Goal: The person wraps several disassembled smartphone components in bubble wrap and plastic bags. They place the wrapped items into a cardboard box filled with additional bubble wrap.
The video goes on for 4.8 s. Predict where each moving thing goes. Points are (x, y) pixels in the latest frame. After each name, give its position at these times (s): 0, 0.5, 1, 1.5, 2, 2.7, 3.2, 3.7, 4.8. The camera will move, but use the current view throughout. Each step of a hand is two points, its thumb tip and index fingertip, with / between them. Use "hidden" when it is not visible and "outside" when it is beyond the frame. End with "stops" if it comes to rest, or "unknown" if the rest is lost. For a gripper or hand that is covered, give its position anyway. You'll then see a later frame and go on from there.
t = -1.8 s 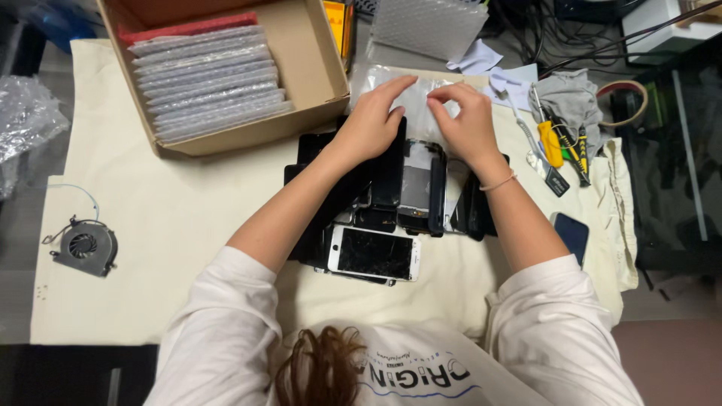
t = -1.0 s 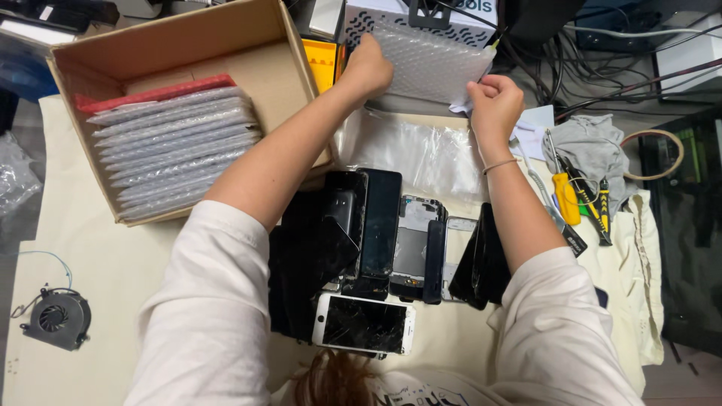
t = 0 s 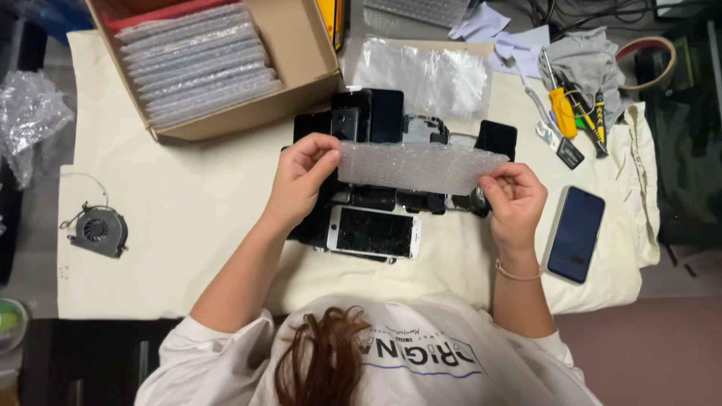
plain bubble wrap pouch: (420, 167) (409, 157) (386, 192) (394, 196) (398, 203) (391, 203) (390, 206) (386, 206) (399, 185)
black phone screen with orange flex cable: (496, 144) (496, 144) (496, 144) (496, 144) (496, 144) (496, 162) (534, 166) (537, 152) (487, 180)
left hand: (338, 152)/(344, 149) (422, 203)/(375, 163) (409, 209)/(341, 148) (406, 230)/(342, 152) (405, 226)/(373, 198) (408, 221)/(371, 195) (407, 223)/(369, 196) (403, 216)/(367, 194) (426, 197)/(385, 150)
right hand: (484, 176)/(496, 175) (432, 227)/(442, 230) (406, 268)/(408, 258) (418, 215)/(418, 201) (438, 206)/(430, 197) (480, 180)/(513, 178) (558, 171)/(550, 164) (543, 171)/(550, 165) (494, 195)/(498, 193)

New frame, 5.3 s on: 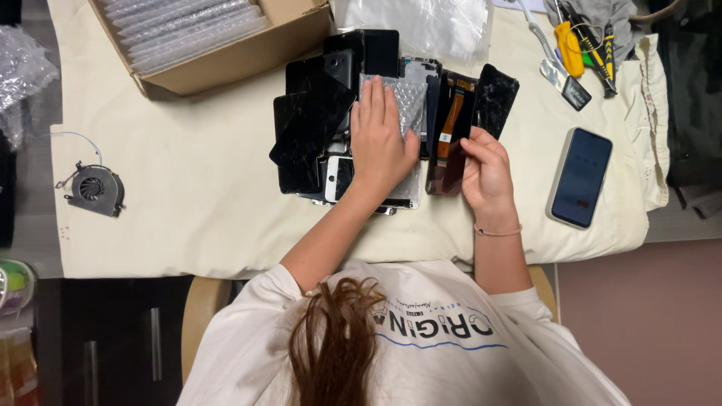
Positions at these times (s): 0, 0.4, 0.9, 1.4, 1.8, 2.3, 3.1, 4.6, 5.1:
plain bubble wrap pouch: (400, 122) (397, 130) (391, 124) (401, 124) (416, 129) (429, 132) (423, 141) hidden outside
black phone screen with orange flex cable: (451, 133) (475, 107) (446, 129) (426, 136) (427, 130) (424, 133) (420, 142) hidden outside
left hand: (407, 131)/(389, 88) (404, 129)/(383, 86) (400, 121)/(376, 77) (415, 122)/(387, 74) (378, 119)/(394, 118) (395, 122)/(415, 122) (400, 139)/(408, 119) unknown
right hand: (462, 142)/(462, 132) (477, 126)/(491, 126) (454, 138)/(466, 135) (433, 146)/(438, 137) (449, 139)/(449, 127) (441, 153)/(441, 140) (475, 128)/(460, 123) unknown

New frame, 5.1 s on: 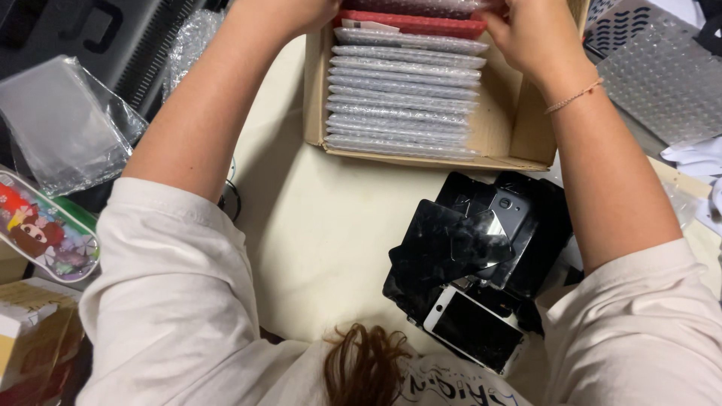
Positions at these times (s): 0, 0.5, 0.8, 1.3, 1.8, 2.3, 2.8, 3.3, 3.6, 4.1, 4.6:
plain bubble wrap pouch: (415, 7) (408, 26) (434, 27) (427, 25) (427, 25) (427, 25) hidden hidden hidden hidden hidden
bubble wrap pouch with black writing: (660, 85) (660, 85) (660, 85) (660, 85) (656, 92) (662, 286) (557, 400) (513, 357) (511, 336) (503, 325) (506, 328)
black phone screen with orange flex cable: (415, 6) (409, 26) hidden hidden hidden hidden hidden hidden hidden hidden hidden
cracked phone screen with silver back: (656, 344) (656, 344) (656, 344) (656, 344) (656, 344) (656, 344) (656, 344) (656, 344) (635, 334) (635, 314) (650, 319)
right hand: (482, 16)/(487, 18) (473, 40)/(463, 28) (518, 70)/(500, 16) (703, 157)/(713, 133) (694, 108)/(707, 103) (709, 307)/(711, 311) outside outside (633, 358)/(633, 368) (603, 307)/(646, 338) (614, 319)/(662, 344)

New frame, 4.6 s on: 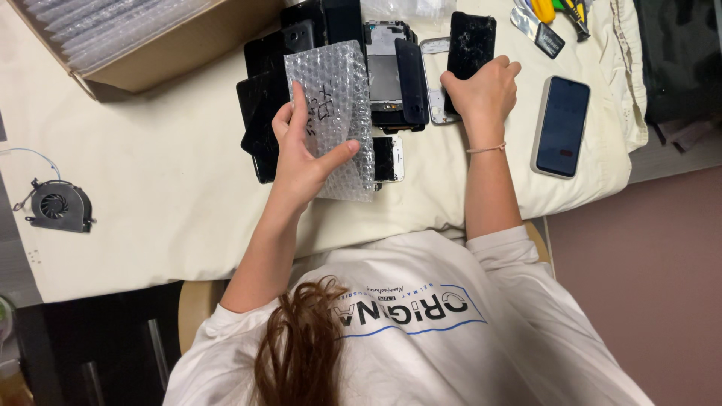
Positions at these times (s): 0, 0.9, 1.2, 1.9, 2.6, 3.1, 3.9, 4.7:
bubble wrap pouch with black writing: (332, 120) (330, 118) (330, 118) (334, 71) (356, 71) (379, 72) (407, 77) (404, 117)
cracked phone screen with silver back: (470, 54) (454, 64) (445, 68) (405, 90) (402, 71) (388, 78) (398, 77) (403, 118)
left hand: (355, 142)/(296, 83) (356, 141)/(292, 82) (357, 141)/(293, 81) (370, 82)/(295, 14) (386, 99)/(313, 20) (407, 108)/(331, 22) (362, 87)/(381, 70) (366, 119)/(392, 102)
right hand: (448, 75)/(492, 68) (479, 74)/(458, 57) (483, 55)/(456, 39) (409, 117)/(406, 93) (398, 92)/(402, 69) (374, 99)/(382, 69) (372, 103)/(379, 77) (446, 76)/(458, 35)

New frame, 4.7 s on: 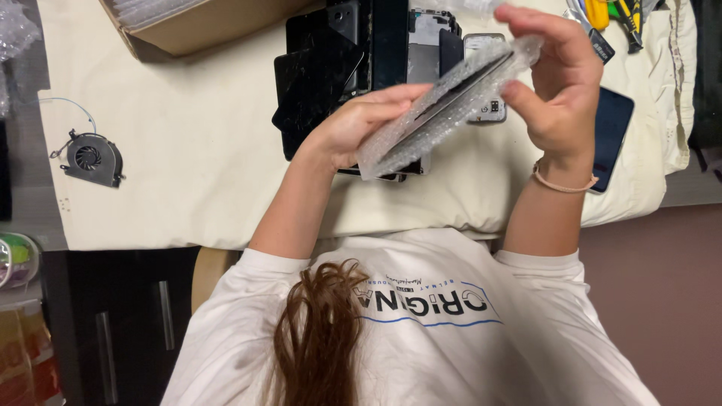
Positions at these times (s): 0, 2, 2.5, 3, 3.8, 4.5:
bubble wrap pouch with black writing: (449, 108) outside outside hidden hidden hidden
cracked phone screen with silver back: (449, 108) outside hidden hidden hidden hidden
right hand: (503, 69)/(523, 27) outside outside (360, 47)/(351, 41) (439, 127)/(437, 127) outside

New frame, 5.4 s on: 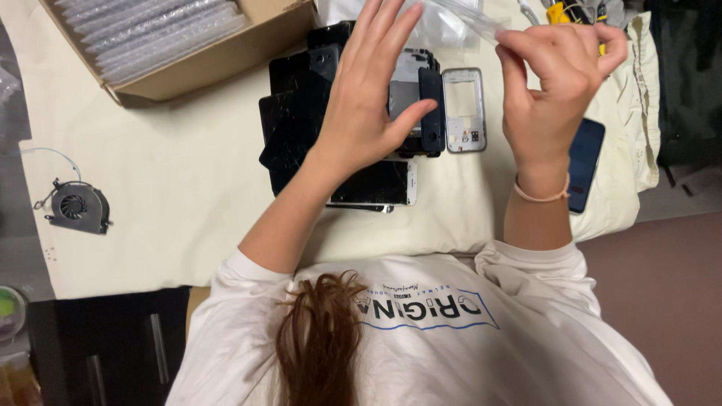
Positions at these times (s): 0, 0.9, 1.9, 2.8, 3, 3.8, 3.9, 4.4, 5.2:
clear plastic bag: (457, 18) (353, 158) (341, 159) (340, 159) (342, 161) (317, 155) (308, 154) (312, 150) (335, 145)
dark blue phone back cover: (430, 104) (430, 104) (430, 104) (430, 104) (430, 104) (430, 104) (430, 104) (434, 97) (459, 109)
left hand: (436, 96)/(415, 13) (282, 144)/(266, 121) (243, 135)/(254, 133) (229, 143)/(232, 133) (237, 139)/(244, 144) (352, 176)/(319, 120) (346, 170)/(303, 117) (338, 162)/(285, 115) (348, 157)/(295, 111)
right hand: (503, 35)/(498, 42) (429, 148)/(435, 149) (433, 141)/(429, 147) (416, 159)/(408, 164) (430, 162)/(398, 144) (429, 174)/(388, 149) (443, 147)/(413, 141) (440, 121)/(440, 118) (474, 120)/(486, 126)

